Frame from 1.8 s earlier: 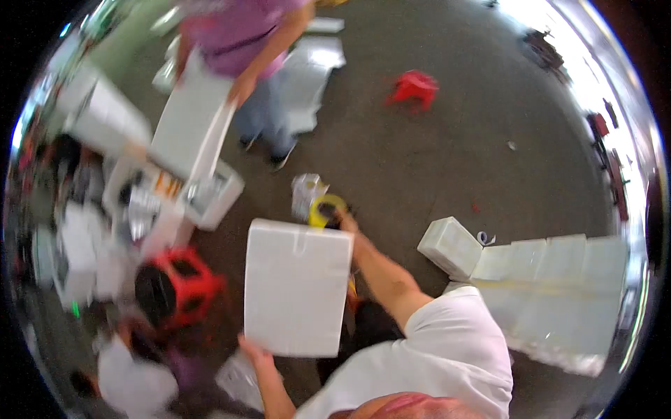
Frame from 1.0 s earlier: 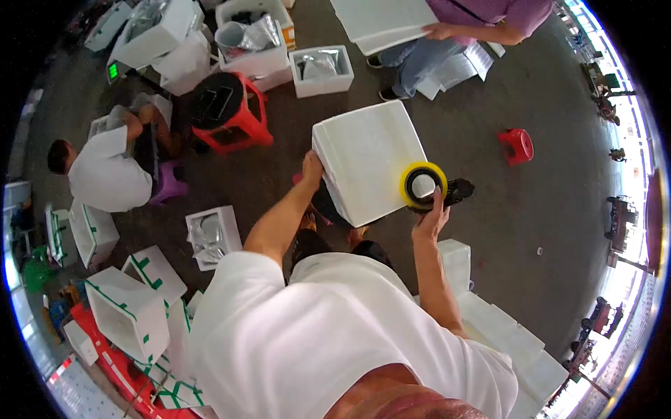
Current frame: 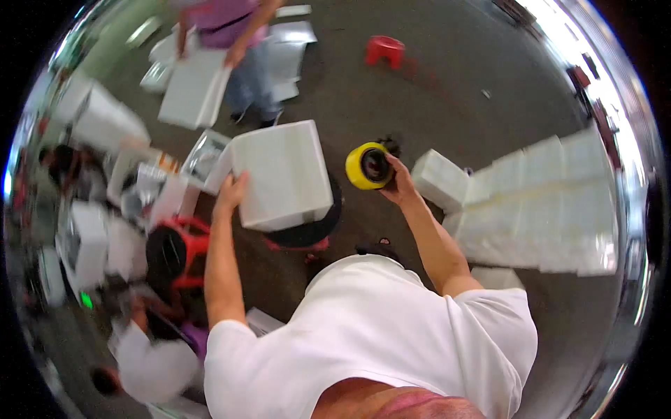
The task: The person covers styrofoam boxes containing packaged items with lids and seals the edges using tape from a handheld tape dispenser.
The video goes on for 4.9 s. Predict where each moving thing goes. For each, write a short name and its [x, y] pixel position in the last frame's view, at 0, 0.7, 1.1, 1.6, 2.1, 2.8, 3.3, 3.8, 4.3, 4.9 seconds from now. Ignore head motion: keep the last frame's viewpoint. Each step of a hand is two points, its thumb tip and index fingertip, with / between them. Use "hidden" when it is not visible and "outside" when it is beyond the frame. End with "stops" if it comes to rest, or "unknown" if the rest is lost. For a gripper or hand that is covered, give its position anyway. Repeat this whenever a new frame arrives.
tape dispenser with yellow roll: [371, 164] [421, 187] [391, 190] [369, 186] [350, 187] [342, 189] [366, 223] [370, 212] [370, 218] [392, 187]
closed white styrofoam box: [281, 176] [340, 171] [355, 172] [356, 163] [318, 171] [343, 172] [322, 182] [333, 183] [313, 191] [350, 172]
round black turntable: [304, 215] [304, 215] [304, 215] [304, 215] [300, 204] [314, 193] [312, 194] [334, 184] [335, 184] [381, 165]
left hand: [245, 171]/[243, 171] [351, 160]/[351, 133] [359, 180]/[367, 156] [357, 174]/[362, 154] [311, 118]/[293, 104] [358, 169]/[343, 143] [347, 197]/[332, 179] [324, 141]/[311, 127] [297, 124]/[271, 118] [363, 167]/[361, 140]
right hand: [389, 153]/[375, 155] [431, 176]/[423, 175] [393, 177]/[387, 173] [365, 179]/[355, 175] [347, 176]/[341, 168] [338, 180]/[330, 173] [361, 214]/[353, 205] [365, 203]/[357, 194] [366, 204]/[364, 194] [400, 172]/[395, 170]

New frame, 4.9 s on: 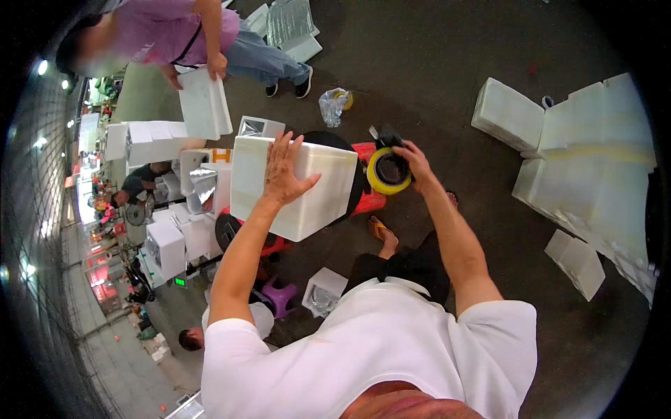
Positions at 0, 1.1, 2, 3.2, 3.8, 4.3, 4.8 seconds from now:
tape dispenser with yellow roll: [389, 168] [338, 178] [374, 200] [364, 209] [252, 137] [329, 173] [408, 197]
closed white styrofoam box: [294, 186] [277, 177] [282, 199] [295, 184] [269, 191] [264, 192] [309, 186]
round black turntable: [330, 173] [330, 173] [317, 169] [321, 162] [336, 153] stops
left hand: [316, 170]/[300, 139] [291, 145]/[283, 126] [308, 167]/[296, 153] [243, 131]/[234, 141] [231, 202]/[247, 190] [267, 237]/[265, 230] [353, 209]/[352, 177]
right hand: [396, 147]/[396, 140] [327, 166]/[325, 152] [363, 189]/[356, 175] [376, 198]/[391, 186] [249, 119]/[247, 131] [336, 153]/[325, 161] [405, 182]/[408, 169]

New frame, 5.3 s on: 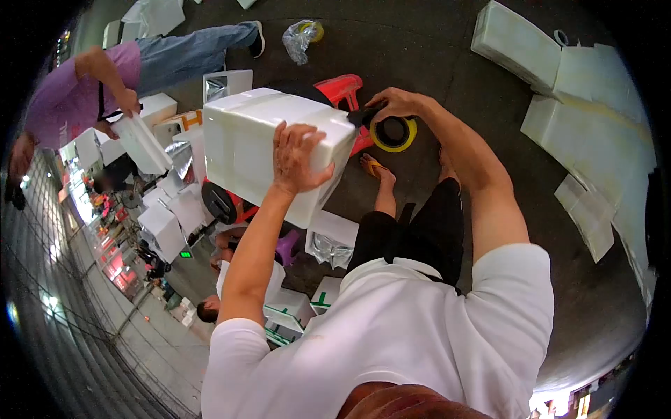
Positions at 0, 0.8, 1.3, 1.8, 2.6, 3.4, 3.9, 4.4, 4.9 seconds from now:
tape dispenser with yellow roll: [390, 128] [344, 140] [341, 125] [334, 112] [368, 109] [385, 158] [354, 136] [266, 110] [299, 142]
closed white styrofoam box: [279, 153] [249, 143] [259, 158] [280, 158] [278, 148] [257, 142] [246, 132] [228, 150] [242, 171]
round black turntable: [304, 105] [303, 128] [288, 111] [310, 119] [288, 91] [300, 124] [308, 149] [306, 138] [284, 109]
left hand: [328, 162]/[323, 135] [220, 93]/[197, 82] [257, 121]/[241, 102] [263, 113]/[239, 91] [211, 105]/[191, 113] [316, 112]/[273, 81] [248, 66]/[206, 76] [248, 138]/[221, 122] [247, 146]/[219, 138]
right hand: [378, 124]/[370, 111] [331, 134]/[322, 116] [330, 119]/[324, 105] [325, 103]/[320, 90] [379, 101]/[395, 92] [374, 145]/[365, 118] [342, 126]/[330, 105] [247, 103]/[249, 87] [287, 131]/[285, 113]

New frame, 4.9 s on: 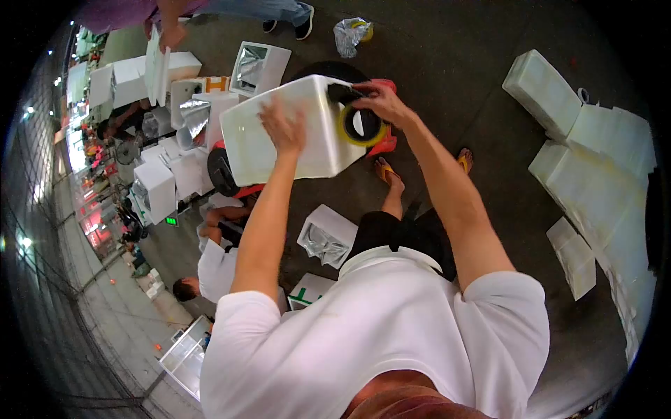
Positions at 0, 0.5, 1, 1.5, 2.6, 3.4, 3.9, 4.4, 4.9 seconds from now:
tape dispenser with yellow roll: [359, 119] [394, 132] [433, 200] [423, 186] [422, 68] [611, 98] [593, 94] [596, 106] [470, 156]
closed white styrofoam box: [291, 131] [310, 141] [322, 127] [323, 124] [346, 109] [560, 104] [563, 79] [560, 84] [560, 84]
round black turntable: [335, 89] [338, 86] [359, 95] [346, 74] hidden [347, 95] stops
left hand: [306, 108]/[277, 92] [353, 102]/[308, 77] [328, 76]/[289, 64] [306, 60]/[269, 69] [255, 119]/[269, 113] [546, 57]/[540, 67] [566, 67]/[556, 68] [458, 217]/[458, 219] [405, 275]/[410, 271]
right hand: [353, 105]/[352, 89] [384, 113]/[380, 95] [426, 189]/[416, 167] [425, 168]/[432, 141] [447, 57]/[427, 58] [619, 97]/[612, 98] [600, 89]/[597, 95] [595, 103]/[592, 111] [454, 148]/[458, 149]

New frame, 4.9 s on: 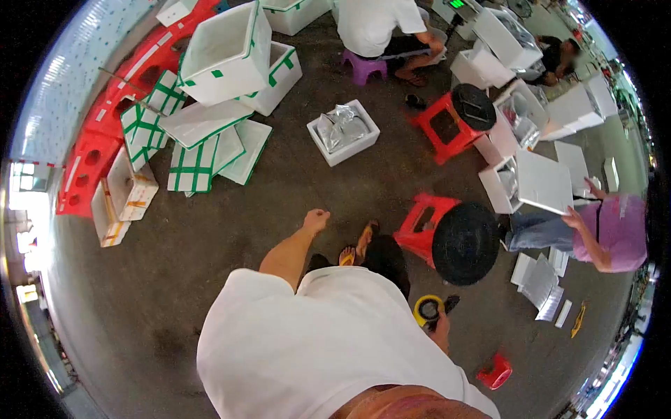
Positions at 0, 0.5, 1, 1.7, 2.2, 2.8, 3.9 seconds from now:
tape dispenser with yellow roll: [432, 311] [422, 139] [375, 117] [388, 135] [486, 227] [479, 258] [476, 272]
styrofoam box with foil packages: [343, 132] [343, 132] [343, 128] [360, 118] [476, 185] [472, 180] [517, 233]
white styrofoam lid: [544, 181] [544, 181] [544, 181] [544, 181] [544, 181] [544, 181] [468, 197]
left hand: [329, 213]/[324, 215] [285, 151]/[283, 156] [320, 138]/[317, 143] [331, 97]/[324, 99] [466, 149]/[459, 145] [489, 189]/[495, 195] [507, 149]/[505, 148]
right hand: [444, 306]/[435, 304] [425, 132]/[432, 140] [377, 111]/[387, 120] [394, 131]/[393, 143] [490, 230]/[485, 232] [485, 250]/[473, 259] [477, 274]/[475, 283]

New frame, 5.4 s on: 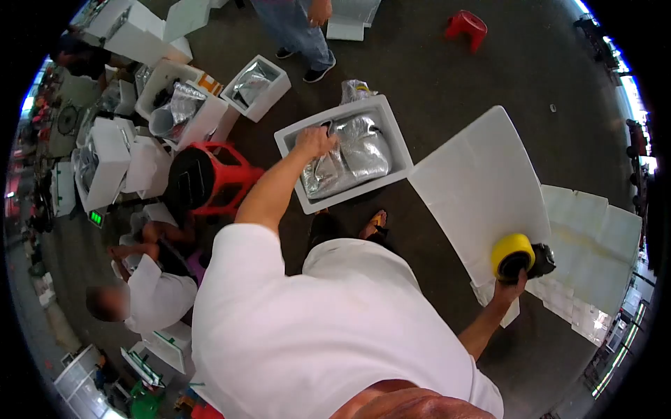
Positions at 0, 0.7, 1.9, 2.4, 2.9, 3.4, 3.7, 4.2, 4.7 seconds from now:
tape dispenser with yellow roll: [518, 259] [427, 140] [399, 153] [450, 174] [445, 193] [437, 181] [416, 127] [436, 208] [444, 206]
styrofoam box with foil packages: [343, 153] [343, 153] [343, 153] [356, 158] [358, 157] [354, 157] [354, 160] [358, 159] [364, 148]
white styrofoam lid: [482, 204] [367, 138] [341, 146] [347, 148] [350, 149] [346, 150] [346, 154] [344, 156] [355, 142]
round black turntable: [351, 182] [351, 182] [351, 182] [378, 167] [380, 166] [376, 163] [385, 168] [378, 139] [374, 183]
left hand: [335, 134]/[323, 131] [313, 146]/[312, 142] [324, 165]/[299, 144] [384, 188]/[397, 158] [400, 182]/[418, 164] [405, 172]/[415, 149] [402, 153]/[401, 130] [397, 118]/[377, 102] [417, 139]/[407, 117]
right hand: [522, 270]/[521, 256] [442, 145]/[439, 135] [403, 153]/[413, 152] [459, 177]/[449, 172] [456, 187]/[449, 176] [438, 169]/[432, 156] [417, 115]/[414, 106] [439, 199]/[436, 182] [442, 196]/[435, 181]

